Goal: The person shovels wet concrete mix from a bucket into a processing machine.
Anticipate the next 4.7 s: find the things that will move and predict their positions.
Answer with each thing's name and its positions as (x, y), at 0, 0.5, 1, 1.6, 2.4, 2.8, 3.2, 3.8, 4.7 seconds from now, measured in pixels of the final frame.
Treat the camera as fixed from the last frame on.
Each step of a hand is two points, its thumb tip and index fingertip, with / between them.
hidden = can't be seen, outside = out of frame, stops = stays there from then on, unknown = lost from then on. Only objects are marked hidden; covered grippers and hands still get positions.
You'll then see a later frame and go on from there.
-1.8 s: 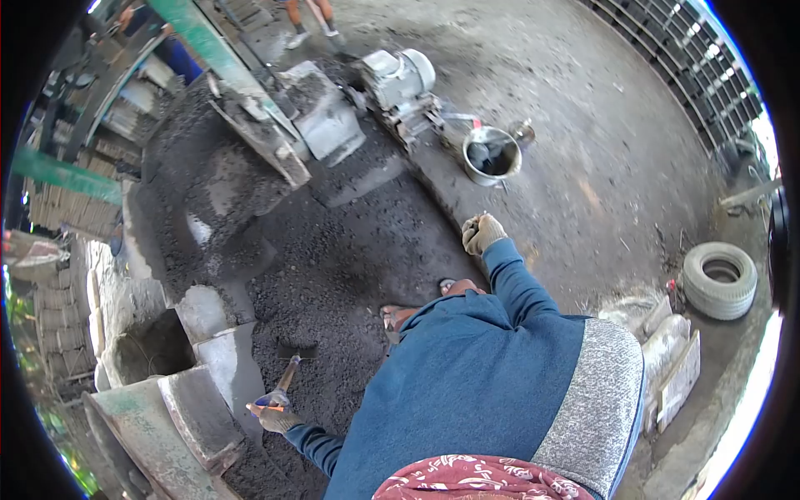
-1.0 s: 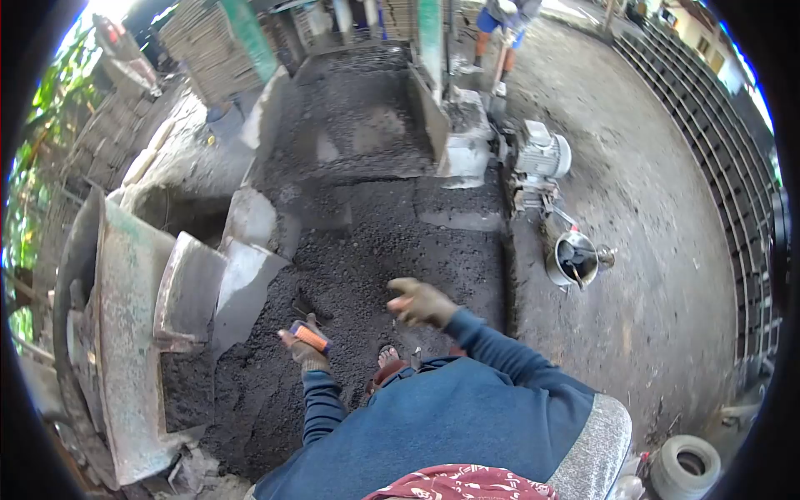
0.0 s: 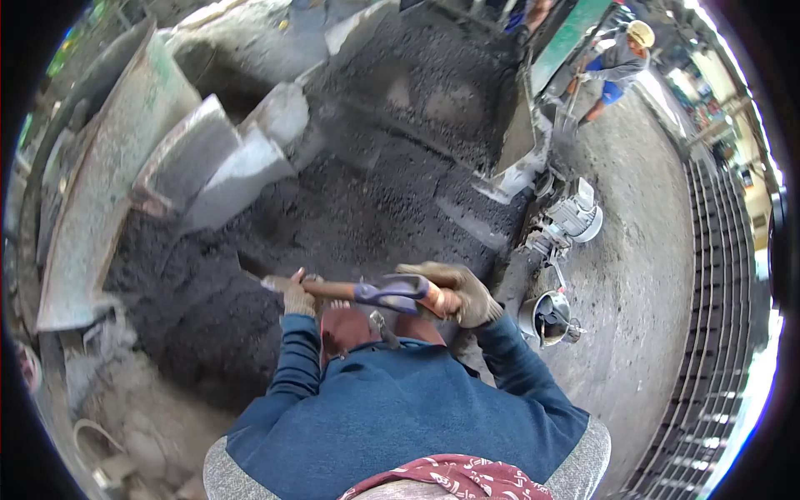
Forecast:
wooden shovel with purple and orange D-grip: (330, 290) (331, 335) (254, 392) (332, 456) (315, 323) (265, 209) (267, 344) (316, 423) (278, 293)
left hand: (298, 268)/(303, 275) (313, 344)/(340, 344) (235, 495)/(253, 487) outside (301, 430)/(315, 426) (245, 355)/(235, 342) (268, 440)/(281, 437) (339, 486)/(343, 481) (257, 416)/(275, 413)
right hand: (431, 309)/(405, 270) (343, 282)/(337, 288) (260, 309)/(262, 307) (321, 461)/(324, 462) (301, 296)/(302, 295) (299, 126)/(295, 134) (259, 316)/(260, 319) (309, 413)/(310, 415) (269, 275)/(273, 278)

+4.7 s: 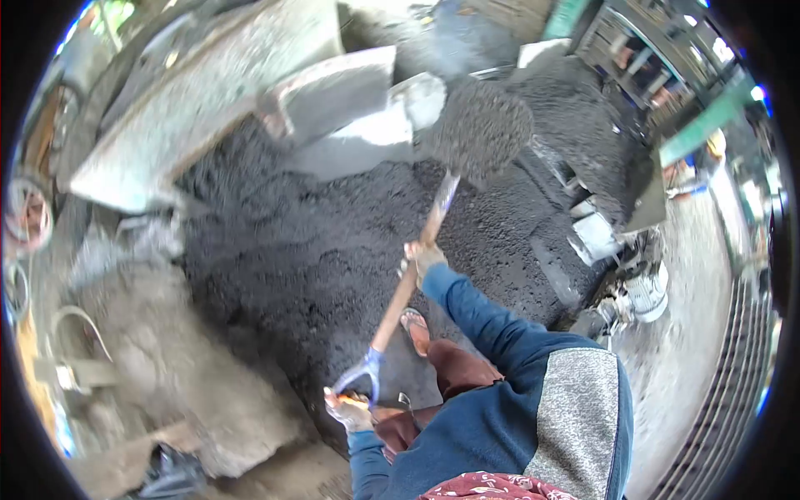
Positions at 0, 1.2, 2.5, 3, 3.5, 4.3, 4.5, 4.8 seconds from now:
wooden shovel with purple and orange D-grip: (416, 265) (383, 388) (463, 233) (607, 197) (594, 193) (481, 320) (499, 322) (546, 322)
left hand: (325, 389)/(345, 392) (348, 488)/(358, 485) (328, 370)/(346, 377) (565, 332)/(553, 320) (514, 283)/(508, 274) (429, 278)/(432, 283) (457, 276)/(455, 280) (536, 299)/(532, 306)
right hand: (410, 243)/(413, 247) (375, 391)/(378, 394) (459, 187)/(462, 195) (591, 175)/(589, 178) (565, 230)/(577, 223) (554, 405)/(571, 379) (574, 405)/(583, 395) (570, 409)/(576, 409)

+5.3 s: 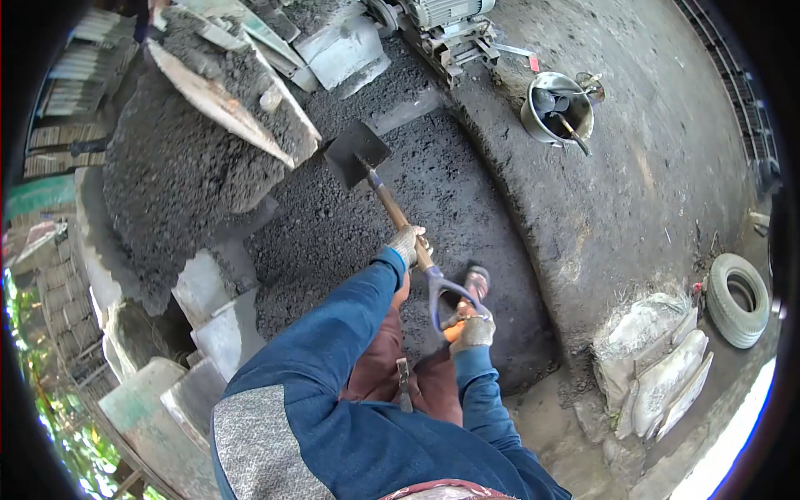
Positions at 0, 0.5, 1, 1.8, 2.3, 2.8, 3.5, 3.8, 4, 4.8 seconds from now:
wooden shovel with purple and orange D-grip: (396, 217) (376, 199) (377, 198) (379, 205) (406, 201) (435, 291) (379, 237) (410, 270) (430, 289) (448, 406)
left hand: (423, 228)/(420, 233) (395, 209)/(390, 213) (393, 204)/(388, 209) (373, 192)/(370, 203) (416, 202)/(412, 208) (467, 315)/(464, 321) (385, 244)/(386, 251) (414, 263)/(413, 261) (442, 282)/(439, 285) (441, 385)/(438, 391)
right hand: (462, 305)/(463, 304) (429, 279)/(431, 276) (424, 276)/(427, 274) (413, 297)/(416, 287) (449, 276)/(448, 270) (495, 375)/(497, 373) (425, 301)/(427, 297) (474, 338)/(478, 335) (507, 354)/(511, 350) (526, 414)/(523, 416)

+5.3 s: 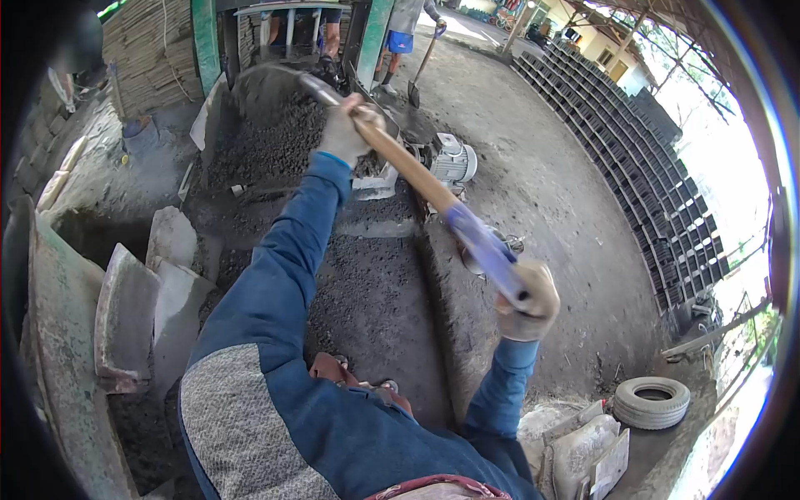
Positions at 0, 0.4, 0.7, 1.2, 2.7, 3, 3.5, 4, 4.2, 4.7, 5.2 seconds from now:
wooden shovel with purple and orange D-grip: (390, 151) (294, 218) (331, 297) (363, 285) (406, 321) (411, 355) (434, 397) (406, 327) (425, 427) (389, 333) (370, 284)
left hand: (359, 97)/(360, 104) (295, 186)/(298, 199) (295, 250)/(305, 258) (365, 253)/(376, 259) (398, 289)/(394, 294) (387, 328)/(387, 335) (451, 405)/(449, 406) (405, 329)/(405, 337) (448, 430)/(447, 434) (385, 332)/(384, 342) (368, 309)/(376, 323)
right hand: (492, 284)/(513, 269) (369, 350)/(366, 349) (446, 374)/(450, 367) (465, 393)/(464, 389) (532, 391)/(529, 393) (505, 410)/(495, 415) (482, 459)/(489, 456) (439, 373)/(442, 371) outside (412, 377)/(418, 375) (386, 318)/(387, 316)

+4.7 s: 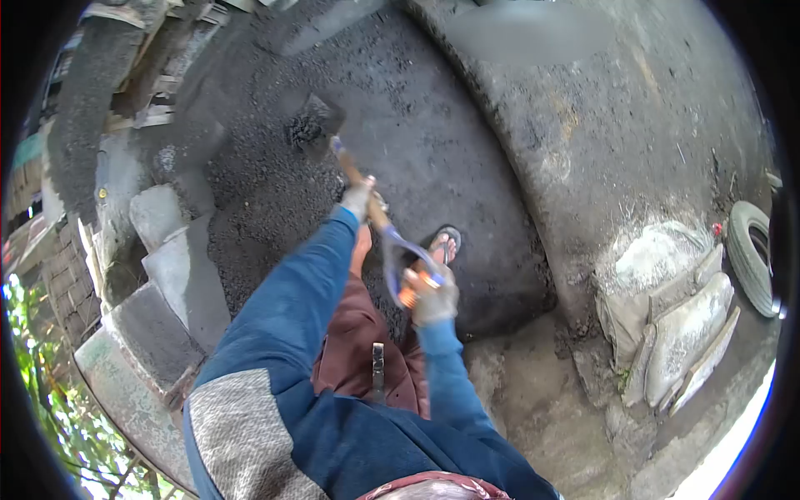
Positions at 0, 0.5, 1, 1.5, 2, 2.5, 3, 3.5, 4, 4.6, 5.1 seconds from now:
wooden shovel with purple and orange D-grip: (361, 190) (287, 135) (290, 123) (358, 199) (400, 290) (63, 187) (84, 235) (237, 334) (199, 180) (194, 115) (199, 188)
left hand: (371, 176)/(376, 192) (310, 170)/(331, 186) (313, 156)/(326, 169) (373, 190)/(372, 193) (419, 292)/(417, 300) (34, 163)/(45, 182) (56, 253)/(67, 264) (200, 311)/(213, 318) (200, 163)/(202, 170) (207, 104)/(208, 108) (241, 151)/(247, 147)
right hand: (408, 275)/(421, 263) (315, 194)/(320, 187) (331, 180)/(339, 176) (421, 289)/(426, 289) (515, 396)/(511, 396) (469, 457)/(464, 432) (331, 331)/(320, 330) (460, 376)/(465, 325) (260, 156)/(267, 156) (217, 110)/(222, 107) (166, 128)/(181, 108)

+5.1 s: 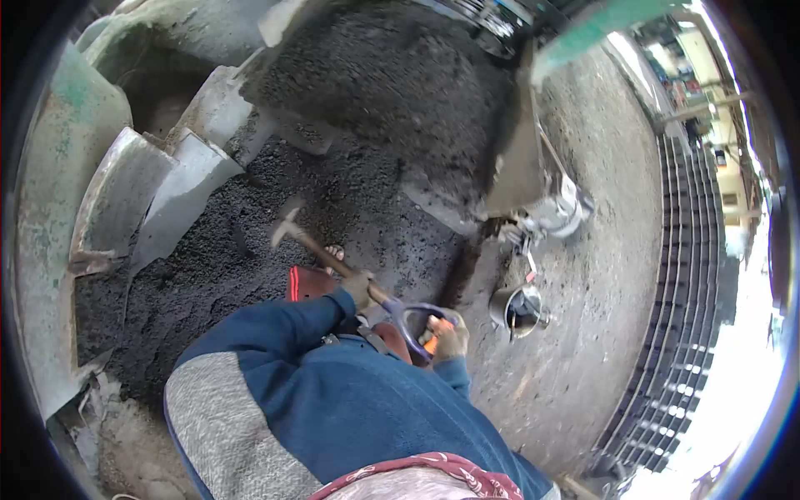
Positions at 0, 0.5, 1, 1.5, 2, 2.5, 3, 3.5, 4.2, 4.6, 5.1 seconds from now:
wooden shovel with purple and orange D-grip: (350, 275) (335, 380) (281, 418) (244, 442) (296, 431) (319, 387) (326, 354) (370, 339) (444, 227) (471, 177) (421, 336)
left hand: (371, 274)/(375, 279) (330, 353)/(332, 354) (269, 394)/(283, 390) (242, 425)/(253, 423) (243, 394)/(253, 396) (275, 368)/(288, 379) (294, 307)/(299, 322) (392, 360)/(387, 358) (466, 195)/(458, 199) (485, 104)/(474, 107) (452, 369)/(446, 365)
right hand: (432, 318)/(437, 312) (376, 410)/(385, 377) (287, 459)/(280, 437) (245, 482)/(232, 465) (386, 468)/(382, 445) (432, 394)/(433, 393) (421, 408)/(420, 410) (418, 435)/(417, 434) (462, 436)/(454, 442) (475, 376)/(468, 366) (411, 471)/(409, 472)

